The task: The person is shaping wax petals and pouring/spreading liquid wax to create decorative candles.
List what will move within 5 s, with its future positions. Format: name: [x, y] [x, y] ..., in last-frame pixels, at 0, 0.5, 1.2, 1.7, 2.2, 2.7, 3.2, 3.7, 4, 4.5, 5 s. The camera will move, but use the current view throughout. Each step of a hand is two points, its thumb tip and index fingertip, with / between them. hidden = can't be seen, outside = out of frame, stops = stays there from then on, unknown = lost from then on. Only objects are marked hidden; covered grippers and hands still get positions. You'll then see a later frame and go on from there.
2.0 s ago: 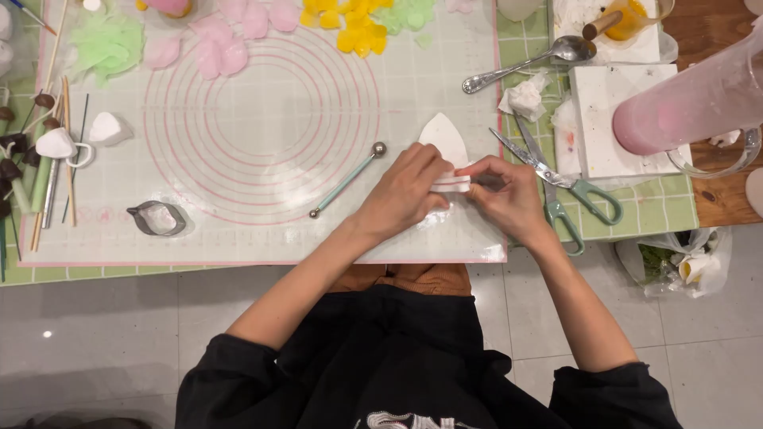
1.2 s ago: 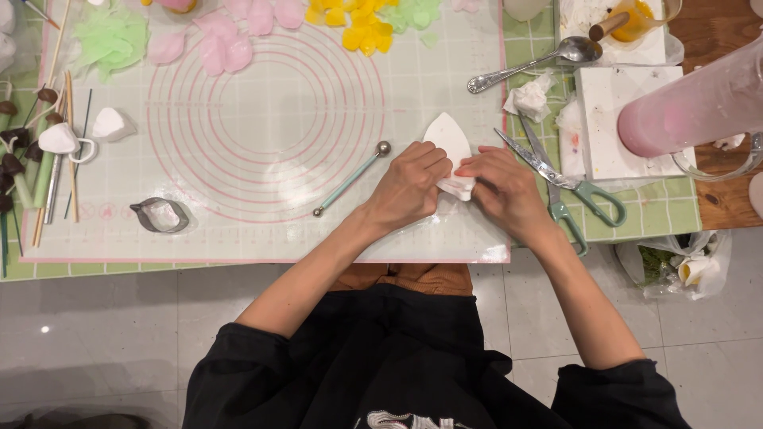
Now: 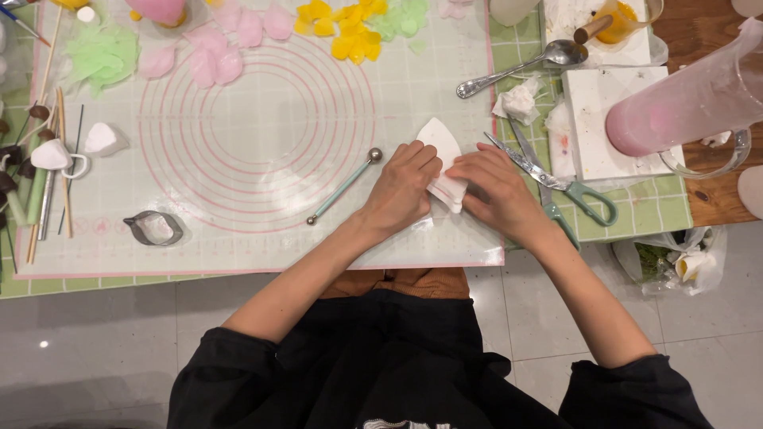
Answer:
white leaf-shaped silicone mold: [448, 191] [448, 181] [451, 187] [464, 179] [460, 171] [470, 189] [464, 209] [467, 208] [470, 224] [400, 209] [400, 209]
pink wax petal: hidden hidden hidden hidden hidden hidden [452, 188] [463, 186] [466, 190] [473, 197] [433, 163]
left hand: [421, 182]/[431, 180] [439, 197]/[438, 161] [427, 179]/[433, 175] [435, 187]/[443, 172] [439, 183]/[440, 168] [457, 196]/[447, 180] [454, 200]/[462, 173] [458, 226]/[455, 199] [461, 200]/[456, 195] [478, 236]/[472, 222] [352, 186]/[344, 178]
right hand: [462, 195]/[451, 172] [474, 175]/[454, 164] [469, 187]/[452, 168] [472, 177]/[457, 163] [471, 176]/[455, 160] [470, 185]/[455, 170] [474, 210]/[481, 172] [470, 218]/[480, 174] [479, 220]/[484, 187] [533, 178]/[464, 138] [452, 134]/[417, 112]

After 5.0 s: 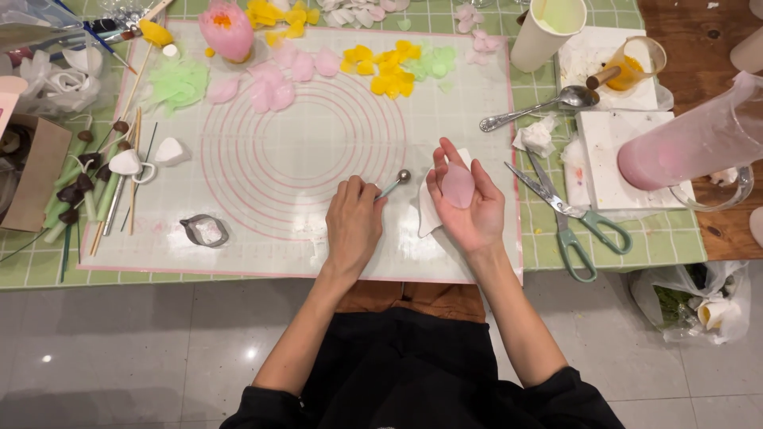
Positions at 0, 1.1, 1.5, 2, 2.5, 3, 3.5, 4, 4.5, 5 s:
teal ball-tipped modelling tool: [384, 193] [425, 189] [420, 204] [422, 193] [415, 198] [422, 199] [419, 183] [430, 196] [421, 210] [413, 188]
left hand: [384, 203]/[377, 195] [423, 194]/[419, 197] [425, 207]/[414, 205] [416, 192]/[415, 201] [415, 205]/[405, 202] [417, 204]/[411, 203] [410, 189]/[400, 200] [429, 202]/[413, 209] [423, 216]/[415, 215] [411, 194]/[398, 205]
right hand: [476, 160]/[445, 140] [484, 159]/[444, 164] [486, 160]/[446, 163] [486, 161]/[445, 165] [489, 160]/[450, 164] [485, 159]/[442, 161] [485, 159]/[439, 158] [493, 164]/[439, 169] [492, 157]/[441, 161] [487, 158]/[443, 165]

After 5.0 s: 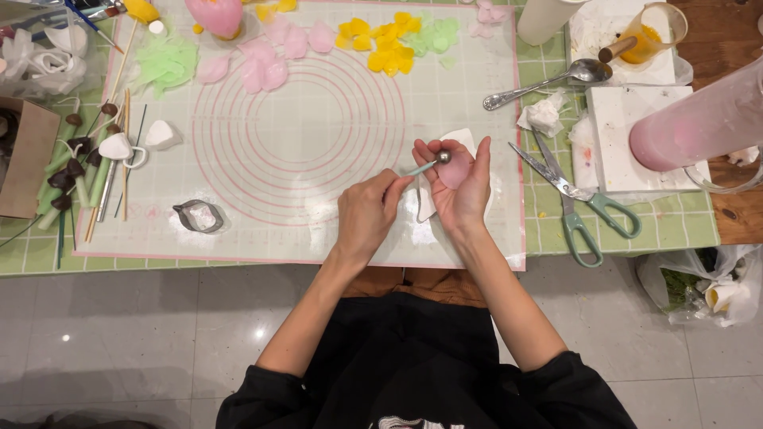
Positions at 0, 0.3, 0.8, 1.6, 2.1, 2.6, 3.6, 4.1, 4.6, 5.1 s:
pink wax petal: [453, 167] [457, 170] [459, 170] [461, 172] [462, 173] [462, 171] [457, 175] [456, 179] [462, 177] [470, 183]
teal ball-tipped modelling tool: [412, 173] [419, 189] [419, 187] [425, 201] [422, 178] [433, 200] [443, 194] [433, 184] [427, 169] [392, 170]
left hand: [410, 179]/[397, 190] [416, 197]/[403, 204] [418, 191]/[408, 200] [418, 208]/[407, 214] [411, 181]/[405, 194] [427, 209]/[423, 196] [433, 204]/[428, 202] [433, 190]/[426, 201] [415, 175]/[422, 202] [390, 176]/[386, 170]
right hand: [491, 139]/[444, 147] [502, 139]/[452, 148] [499, 139]/[458, 152] [499, 135]/[462, 141] [498, 137]/[455, 142] [502, 139]/[455, 140] [505, 142]/[446, 141] [503, 147]/[451, 150] [504, 148]/[451, 144] [500, 158]/[476, 151]

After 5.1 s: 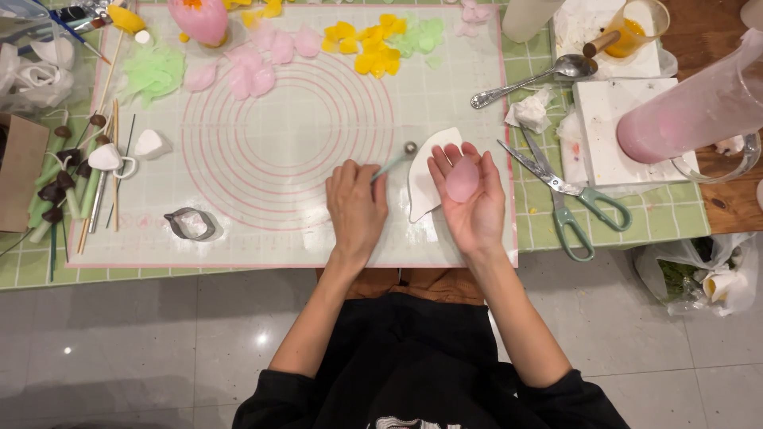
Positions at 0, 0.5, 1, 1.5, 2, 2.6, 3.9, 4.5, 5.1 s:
pink wax petal: [461, 180] [465, 195] [440, 191] [430, 210] [426, 209] [416, 194] hidden hidden [214, 96]
teal ball-tipped modelling tool: [384, 170] [408, 154] stops
left hand: [382, 176]/[378, 170] [455, 188]/[446, 175] [435, 176]/[432, 167] [418, 192]/[423, 186] [410, 190]/[416, 180] [401, 188]/[404, 174] [237, 86]/[220, 70] [259, 67]/[250, 61] [263, 63]/[252, 57]
right hand: [490, 155]/[466, 148] [485, 164]/[470, 170] [452, 184]/[439, 173] [434, 203]/[418, 200] [430, 204]/[415, 196] [421, 191]/[416, 177] [468, 178]/[463, 169] stops

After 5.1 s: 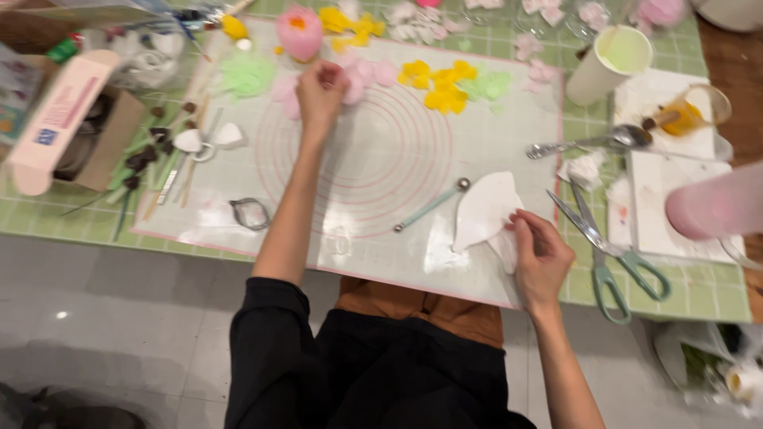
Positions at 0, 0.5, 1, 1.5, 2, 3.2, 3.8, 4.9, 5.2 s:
white leaf-shaped silicone mold: [486, 209] [494, 205] [496, 206] [501, 200] [521, 208] [462, 176] stops
teal ball-tipped modelling tool: [430, 206] [452, 197] [461, 200] [490, 229] [498, 222] [478, 217] [472, 228] stops
glass cup with wooden handle: [689, 113] [689, 113] [689, 113] [689, 113] [689, 113] [689, 113] [706, 111] [429, 122] [369, 120]
left hand: [346, 80]/[338, 73] [455, 211]/[458, 192] [460, 211]/[463, 187] [491, 237]/[491, 213] [497, 225]/[498, 204] [487, 225]/[487, 198] [484, 223]/[485, 207] [217, 193]/[204, 186] [221, 192]/[209, 184]
right hand: [519, 223]/[518, 212] [461, 244]/[498, 206] [511, 220]/[535, 188] [511, 198]/[528, 178] [518, 213]/[534, 183] [671, 128]/[641, 126] [680, 117]/[666, 123] [466, 168]/[453, 169] [414, 163]/[406, 167]

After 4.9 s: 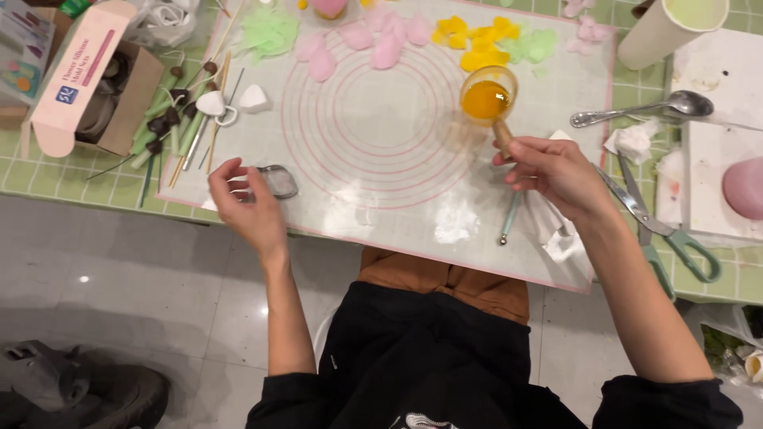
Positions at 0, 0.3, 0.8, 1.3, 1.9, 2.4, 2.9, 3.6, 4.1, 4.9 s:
glass cup with wooden handle: [489, 94] [423, 92] [384, 94] [395, 96] [439, 101] [420, 115] [377, 102] [395, 83] [434, 92] [390, 78]
right hand: [517, 144]/[499, 145] [460, 139]/[449, 142] [421, 138]/[416, 136] [431, 139]/[427, 133] [477, 147]/[470, 140] [461, 158]/[455, 150] [419, 143]/[415, 135] [434, 125]/[429, 116] [472, 135]/[468, 125] [431, 118]/[427, 107]

